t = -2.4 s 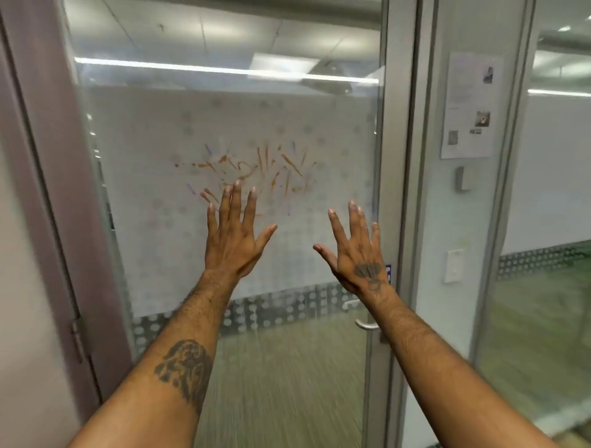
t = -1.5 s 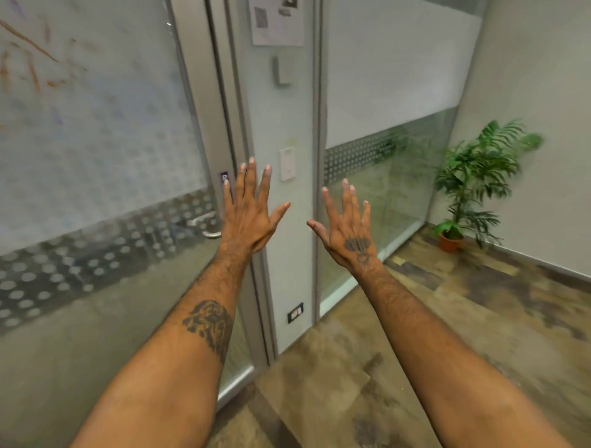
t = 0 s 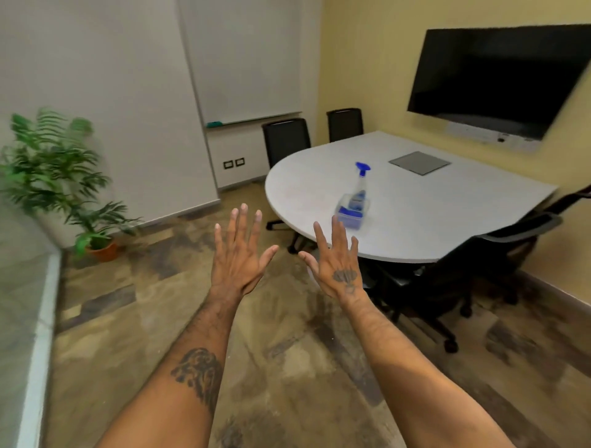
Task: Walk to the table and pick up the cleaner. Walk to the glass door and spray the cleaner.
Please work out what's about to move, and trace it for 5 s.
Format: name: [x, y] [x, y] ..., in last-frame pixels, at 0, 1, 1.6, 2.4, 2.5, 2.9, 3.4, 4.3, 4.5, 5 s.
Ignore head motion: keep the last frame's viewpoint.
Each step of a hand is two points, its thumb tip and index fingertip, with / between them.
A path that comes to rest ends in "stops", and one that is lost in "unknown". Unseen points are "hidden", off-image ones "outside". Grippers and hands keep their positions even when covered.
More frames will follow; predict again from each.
clear spray bottle with blue trigger: [359, 191] [359, 191] [359, 191] [359, 191] [359, 191] [359, 191] [358, 192] [332, 159] [318, 159] [270, 164]
left hand: [273, 246]/[254, 213] [351, 205]/[338, 182] [346, 178]/[339, 160] [356, 176]/[349, 167] [357, 178]/[350, 169] [363, 185]/[356, 178] [359, 192]/[356, 189] [333, 165]/[329, 161] [320, 167]/[315, 162] [278, 176]/[267, 172]
right hand: [303, 253]/[319, 225] [372, 211]/[383, 195] [364, 186]/[378, 177] [369, 176]/[377, 172] [368, 179]/[376, 173] [360, 179]/[367, 175] [359, 177]/[363, 177] [333, 138]/[335, 138] [320, 137]/[319, 138] [273, 140]/[273, 146]

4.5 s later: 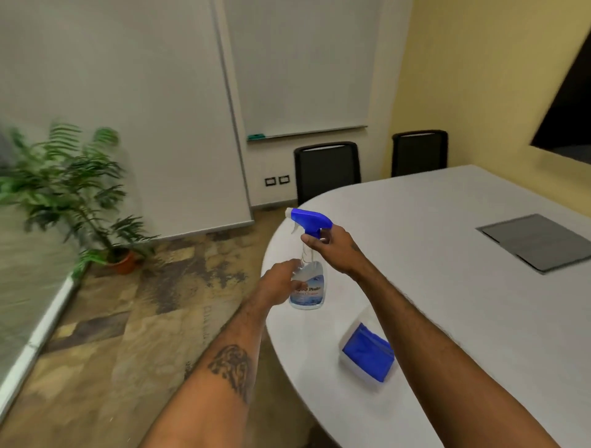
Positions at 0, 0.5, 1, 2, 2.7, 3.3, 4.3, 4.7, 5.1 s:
clear spray bottle with blue trigger: [307, 263] [160, 303] outside hidden hidden hidden hidden hidden hidden
left hand: [305, 284]/[302, 267] [165, 336]/[155, 314] outside unknown
right hand: [302, 237]/[308, 231] [127, 281]/[145, 282] outside unknown

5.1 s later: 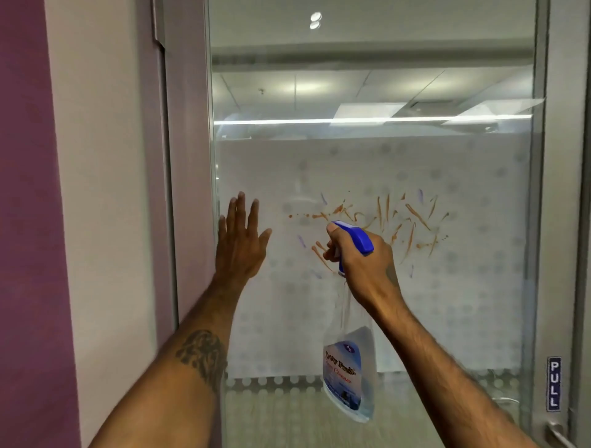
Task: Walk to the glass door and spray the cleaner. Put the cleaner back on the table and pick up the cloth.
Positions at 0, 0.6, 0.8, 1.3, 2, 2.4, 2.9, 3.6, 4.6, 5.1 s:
clear spray bottle with blue trigger: [349, 328] [331, 313] [330, 315] [363, 327] [484, 365] [483, 390] [418, 402] outside hidden hidden
left hand: [268, 231]/[252, 201] [272, 215]/[257, 187] [272, 215]/[257, 187] [271, 215]/[257, 187] [272, 216]/[257, 187] [272, 215]/[257, 186] [270, 215]/[257, 187] [405, 312]/[399, 300] unknown
right hand: [335, 223]/[327, 243] [324, 219]/[319, 236] [320, 220]/[318, 238] [358, 222]/[351, 246] [489, 236]/[474, 256] [480, 264]/[468, 293] [404, 288]/[403, 328] outside unknown

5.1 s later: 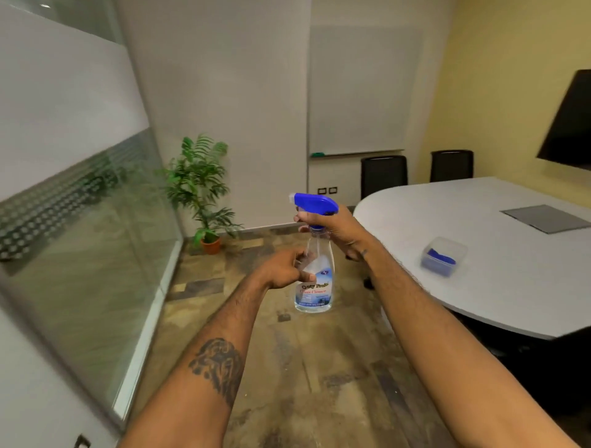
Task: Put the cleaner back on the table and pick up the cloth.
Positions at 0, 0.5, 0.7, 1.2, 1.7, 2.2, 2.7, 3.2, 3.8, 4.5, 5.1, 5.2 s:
clear spray bottle with blue trigger: [315, 259] [363, 241] [386, 241] [441, 231] [467, 227] [480, 217] [493, 227] [499, 238] [491, 253] stops
folded blue cloth: [440, 259] [440, 259] [440, 259] [440, 259] [440, 259] [440, 259] [440, 259] [440, 259] [443, 264] [444, 256] [454, 209] [452, 202]
left hand: [315, 279]/[313, 263] [357, 257]/[360, 242] [381, 256]/[382, 240] [437, 241]/[437, 229] [460, 234]/[463, 226] [471, 221]/[476, 214] [485, 229]/[488, 223] [459, 243]/[459, 237] [444, 266]/[446, 257] [449, 257]/[450, 256] [457, 205]/[457, 209] [454, 196]/[454, 202]
right hand: [301, 217]/[302, 209] [360, 206]/[361, 206] [387, 205]/[387, 204] [445, 201]/[447, 200] [473, 203]/[477, 201] [484, 191]/[489, 191] [496, 200]/[501, 200] [503, 219]/[505, 219] [494, 237]/[496, 234] [490, 242]/[495, 237] [470, 213]/[469, 223] [468, 203]/[458, 212]

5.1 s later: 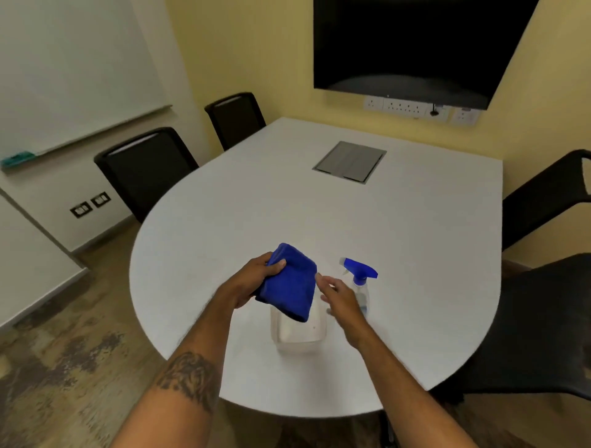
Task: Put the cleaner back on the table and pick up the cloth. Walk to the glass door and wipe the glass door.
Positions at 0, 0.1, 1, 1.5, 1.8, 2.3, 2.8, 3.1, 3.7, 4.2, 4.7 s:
folded blue cloth: [288, 282] [281, 280] outside hidden hidden hidden hidden hidden hidden hidden hidden
left hand: [287, 261]/[289, 261] [278, 256]/[281, 257] outside unknown
right hand: [317, 276]/[318, 280] [306, 262]/[295, 271] outside unknown

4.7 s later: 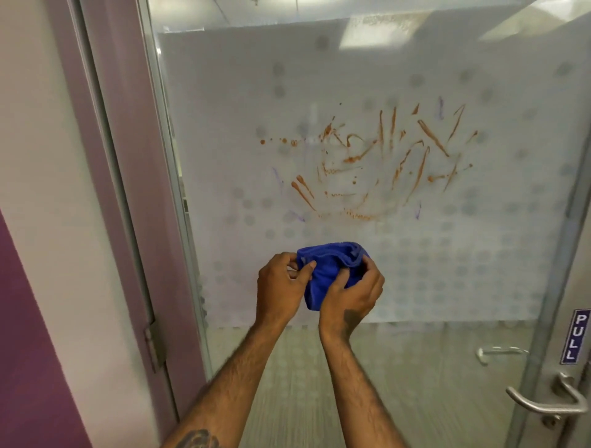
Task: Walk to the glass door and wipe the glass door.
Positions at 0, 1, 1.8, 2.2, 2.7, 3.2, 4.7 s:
folded blue cloth: [328, 271] [327, 263] [392, 250] [422, 202] [448, 175] [463, 141] [377, 109]
left hand: [312, 262]/[302, 264] [244, 176]/[225, 144] stops
right hand: [346, 268]/[364, 257] [299, 257]/[351, 245] [366, 241]/[420, 231] [396, 191]/[450, 177] [429, 157]/[481, 147] [444, 114]/[504, 109] [346, 94]/[391, 66]

